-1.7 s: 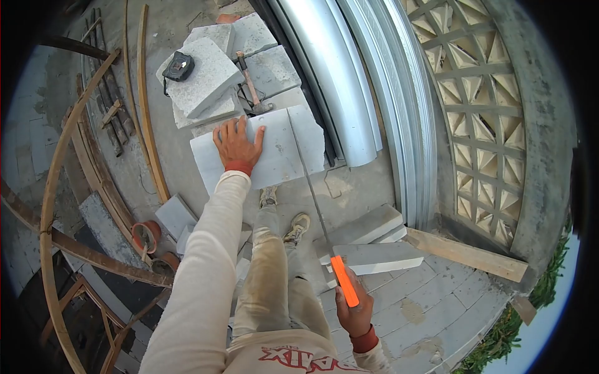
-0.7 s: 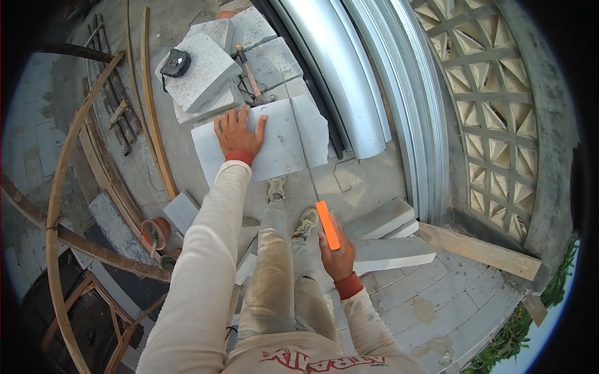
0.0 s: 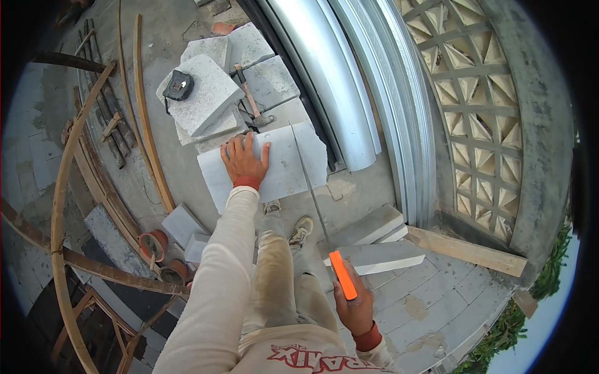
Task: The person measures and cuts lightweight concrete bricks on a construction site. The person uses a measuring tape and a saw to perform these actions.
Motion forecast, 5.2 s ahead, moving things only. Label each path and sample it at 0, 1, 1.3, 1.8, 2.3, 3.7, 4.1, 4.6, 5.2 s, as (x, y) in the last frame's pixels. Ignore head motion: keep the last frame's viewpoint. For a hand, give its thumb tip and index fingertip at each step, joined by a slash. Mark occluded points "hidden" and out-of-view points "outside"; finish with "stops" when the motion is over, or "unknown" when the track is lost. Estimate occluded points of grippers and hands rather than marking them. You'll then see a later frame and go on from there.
hand saw with orange handle: (320, 217) (323, 223) (306, 177) (306, 172) (307, 178) (310, 191) (323, 230) (325, 237) (337, 254)
right hand: (338, 280)/(344, 260) (336, 285)/(347, 260) (319, 223)/(328, 202) (320, 225)/(329, 204) (322, 230)/(329, 211) (326, 247)/(333, 227) (343, 285)/(350, 263) (343, 293)/(350, 272) (353, 314)/(360, 298)

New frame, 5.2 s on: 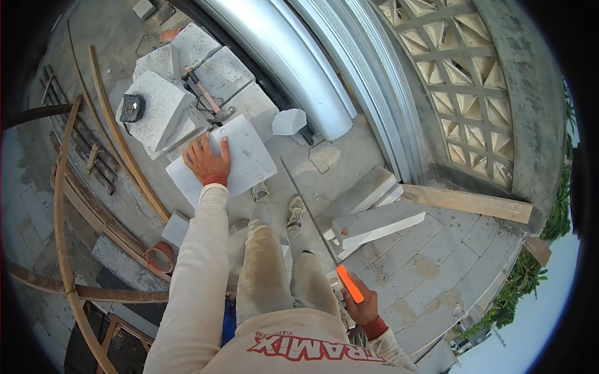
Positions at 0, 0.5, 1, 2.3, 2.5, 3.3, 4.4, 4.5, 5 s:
hand saw with orange handle: (319, 232) (288, 190) (294, 179) (237, 80) stops
pale grey lightweight concrete brick: (223, 163) (223, 163) (222, 163) (225, 173) (228, 195) (277, 289) (265, 300) stops
left hand: (224, 139)/(205, 134) (226, 139)/(208, 133) (214, 147)/(192, 139) (222, 207)/(210, 217) (229, 234)/(232, 245) (277, 303)/(294, 293) (263, 304)/(270, 311) stops
right hand: (344, 292)/(349, 275) (320, 240)/(323, 222) (324, 237)/(326, 219) (297, 134)/(292, 134) (285, 142)/(289, 148) (276, 194)/(279, 188) (288, 231)/(291, 225) (289, 235)/(293, 228) (291, 244)/(294, 238)

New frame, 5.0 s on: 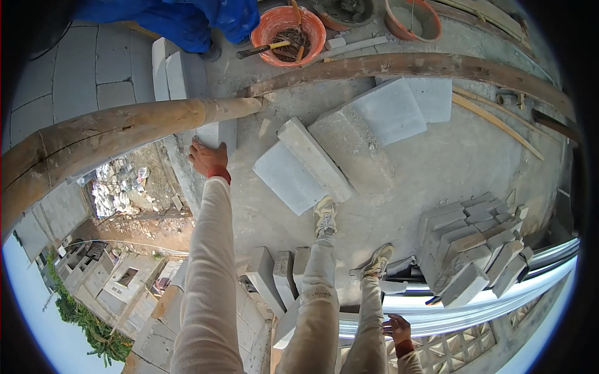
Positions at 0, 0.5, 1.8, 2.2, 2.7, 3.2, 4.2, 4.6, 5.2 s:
pale grey lightweight concrete brick: (216, 131) (217, 133) (232, 142) stops
pale grey lightweight concrete brick: (315, 159) (315, 159) (348, 230) (446, 304) (462, 302) stops
black tape measure with green tape: (523, 273) (523, 273) (523, 273) (523, 273) (523, 273) (523, 273) (509, 296) (472, 327) (485, 299)
left hand: (222, 144)/(193, 138) (223, 147)/(191, 138) (353, 267)/(347, 251) (438, 342)/(439, 321) (456, 329)/(454, 316) (474, 300)/(467, 287) (526, 303)/(529, 290) (488, 338)/(482, 320) (487, 308)/(478, 296)
right hand: (392, 319)/(389, 316) (392, 311)/(388, 306) (383, 326)/(377, 318) (452, 343)/(446, 332) (463, 330)/(459, 323) (464, 321)/(461, 318) (511, 305)/(517, 296) (480, 338)/(481, 322) (477, 321)/(477, 320)

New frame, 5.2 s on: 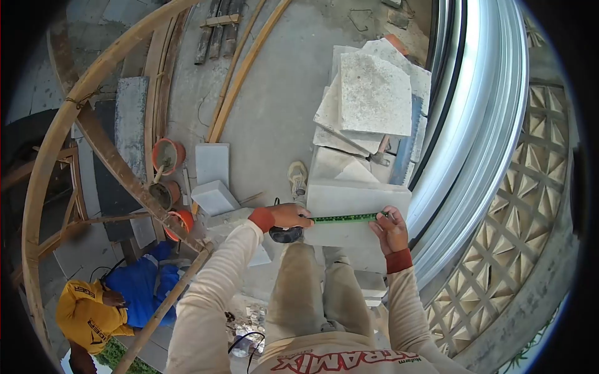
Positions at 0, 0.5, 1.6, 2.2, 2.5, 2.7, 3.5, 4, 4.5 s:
black tape measure with green tape: (286, 232) (275, 201) (275, 197) (310, 202) (281, 246) (245, 287) (219, 297) (269, 247) (307, 261)
left hand: (313, 226)/(307, 221) (300, 199)/(295, 203) (302, 196)/(301, 199) (306, 200)/(307, 196) (277, 237)/(281, 233) (247, 270)/(252, 274) (213, 292)/(217, 290) (266, 223)/(272, 228) (331, 244)/(326, 247)
right hand: (380, 215)/(384, 210) (394, 200)/(399, 201) (406, 199)/(406, 198) (410, 197)/(408, 194) (380, 186)/(380, 181) (324, 195)/(325, 188) (360, 214)/(359, 210) (382, 224)/(379, 216) (426, 225)/(427, 222)

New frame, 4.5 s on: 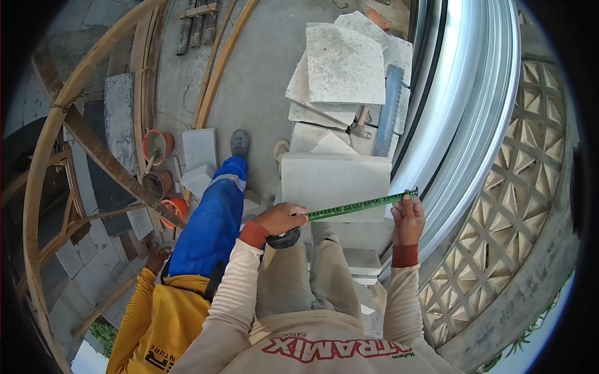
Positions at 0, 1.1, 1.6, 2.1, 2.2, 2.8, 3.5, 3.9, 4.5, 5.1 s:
black tape measure with green tape: (284, 237) (279, 210) (251, 195) (257, 182) (257, 180) (258, 180) (255, 178) (257, 177) (257, 177) (258, 218)
left hand: (305, 218)/(302, 222) (302, 197)/(294, 201) (273, 183)/(270, 187) (277, 171)/(275, 176) (277, 170)/(275, 176) (277, 169)/(275, 175) (278, 169)/(273, 175) (278, 169)/(274, 175) (279, 168)/(274, 175) (277, 209)/(274, 214)
right hand: (407, 197)/(408, 194) (401, 188)/(404, 184) (381, 176)/(384, 171) (384, 172)/(385, 169) (384, 172)/(385, 170) (384, 171)/(385, 169) (382, 171)/(386, 170) (384, 172)/(385, 171) (384, 172)/(386, 172) (376, 210)/(379, 208)

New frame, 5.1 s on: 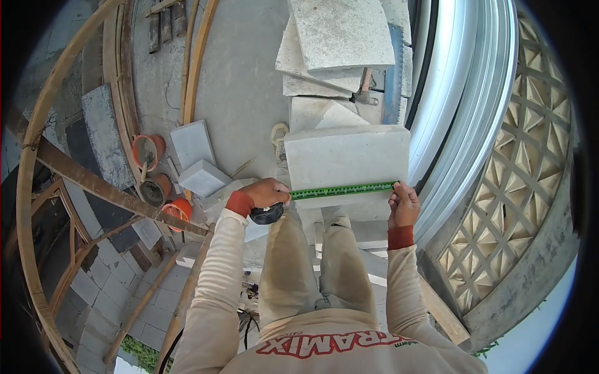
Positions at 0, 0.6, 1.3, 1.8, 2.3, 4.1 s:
black tape measure with green tape: (267, 212) (269, 215) (270, 215) (272, 215) (270, 254) (335, 30)
left hand: (287, 199)/(284, 204) (289, 203)/(288, 208) (290, 202)/(287, 208) (290, 201)/(286, 207) (301, 235)/(292, 226) (274, 339)/(267, 321)
right hand: (397, 184)/(400, 182) (396, 190)/(399, 187) (396, 189)/(398, 187) (394, 190)/(396, 189) (375, 215)/(375, 209) (379, 208)/(380, 202)

